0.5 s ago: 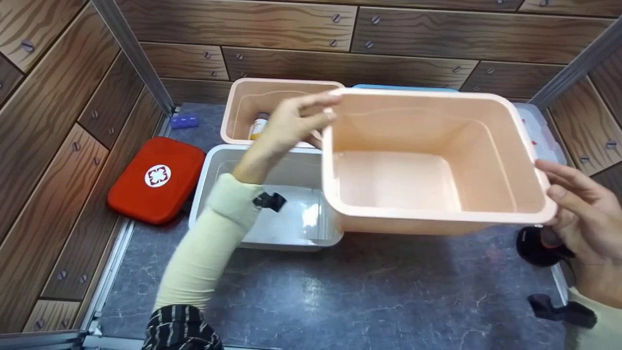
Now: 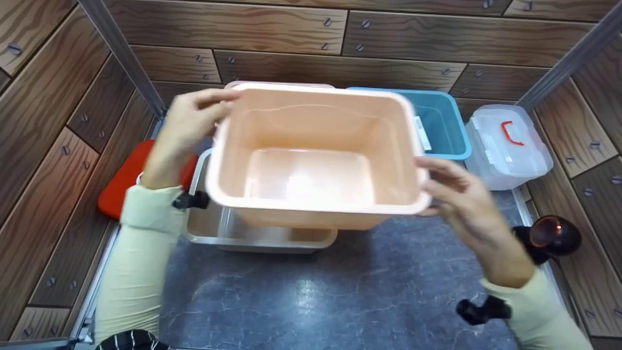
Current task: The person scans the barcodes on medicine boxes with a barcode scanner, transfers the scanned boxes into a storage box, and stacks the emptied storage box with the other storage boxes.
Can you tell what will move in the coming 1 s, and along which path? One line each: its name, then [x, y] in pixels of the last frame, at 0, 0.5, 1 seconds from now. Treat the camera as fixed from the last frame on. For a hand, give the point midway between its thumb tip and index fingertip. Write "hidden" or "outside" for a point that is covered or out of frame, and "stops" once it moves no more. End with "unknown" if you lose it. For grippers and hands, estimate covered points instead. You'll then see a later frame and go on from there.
empty peach plastic storage box: [317, 157] [255, 164] [263, 189]
left hand: [250, 108] [197, 119] [214, 158]
right hand: [425, 178] [360, 185] [347, 207]

